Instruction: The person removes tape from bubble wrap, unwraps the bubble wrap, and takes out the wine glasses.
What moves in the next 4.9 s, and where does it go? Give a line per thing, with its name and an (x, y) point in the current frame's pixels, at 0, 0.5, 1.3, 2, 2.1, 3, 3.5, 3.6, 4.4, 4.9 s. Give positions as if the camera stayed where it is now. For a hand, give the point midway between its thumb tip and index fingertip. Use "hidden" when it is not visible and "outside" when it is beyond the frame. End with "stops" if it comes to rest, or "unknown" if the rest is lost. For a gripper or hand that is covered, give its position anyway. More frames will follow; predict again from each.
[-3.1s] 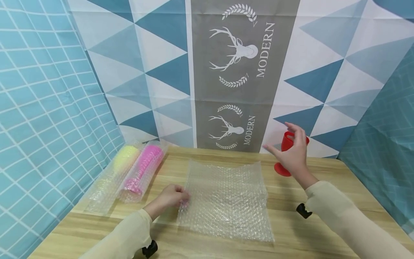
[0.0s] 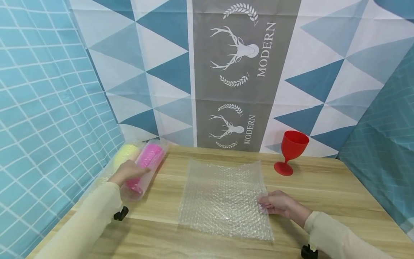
pink plastic wine glass: (145, 167) (149, 166) (151, 169) (160, 166) (164, 164) (199, 168) (208, 184) (209, 185) (210, 187) (211, 188)
clear bubble wrap sheet: (146, 170) (148, 170) (149, 174) (159, 171) (163, 170) (198, 175) (207, 191) (208, 192) (211, 194) (211, 194)
left hand: (139, 171) (139, 168) (139, 169) (149, 168) (153, 167) (191, 177) (202, 190) (204, 192) stops

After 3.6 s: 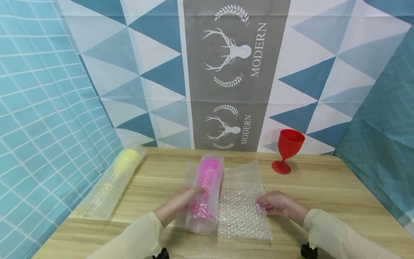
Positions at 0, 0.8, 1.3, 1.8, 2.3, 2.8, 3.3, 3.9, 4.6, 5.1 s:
clear bubble wrap sheet: (205, 194) (208, 196) stops
right hand: (253, 204) (253, 202) (254, 200) (259, 194) (257, 165) (240, 164) (226, 167) (215, 174) stops

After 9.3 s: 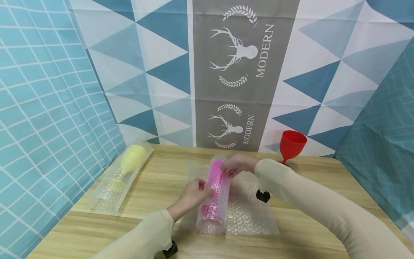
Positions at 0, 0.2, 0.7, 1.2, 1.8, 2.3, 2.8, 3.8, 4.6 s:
clear bubble wrap sheet: (215, 195) (215, 195) (216, 195) (217, 196) (217, 195) (217, 195) (220, 195) (222, 195) (228, 196)
left hand: (206, 190) (206, 191) (207, 192) (207, 191) (211, 197) (211, 197) (209, 196) stops
right hand: (220, 173) (221, 173) (224, 173) (224, 174) (225, 174) (226, 171) (236, 172) (240, 170) (251, 173)

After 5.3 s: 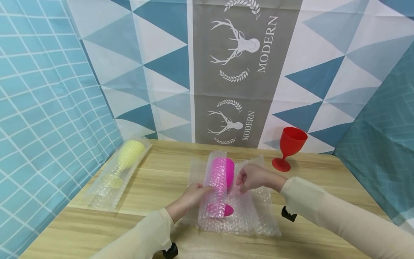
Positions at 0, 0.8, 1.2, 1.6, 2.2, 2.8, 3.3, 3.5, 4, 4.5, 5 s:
pink plastic wine glass: (222, 185) (223, 185) (224, 185) (227, 186) (236, 187) stops
clear bubble wrap sheet: (228, 194) (231, 195) (231, 195) (232, 195) (232, 195) (226, 194) (221, 194) (219, 194) stops
left hand: (207, 193) (208, 193) (209, 193) (206, 186) (223, 180) (200, 196) (186, 193) (185, 193) (185, 197) stops
right hand: (237, 191) (248, 204) stops

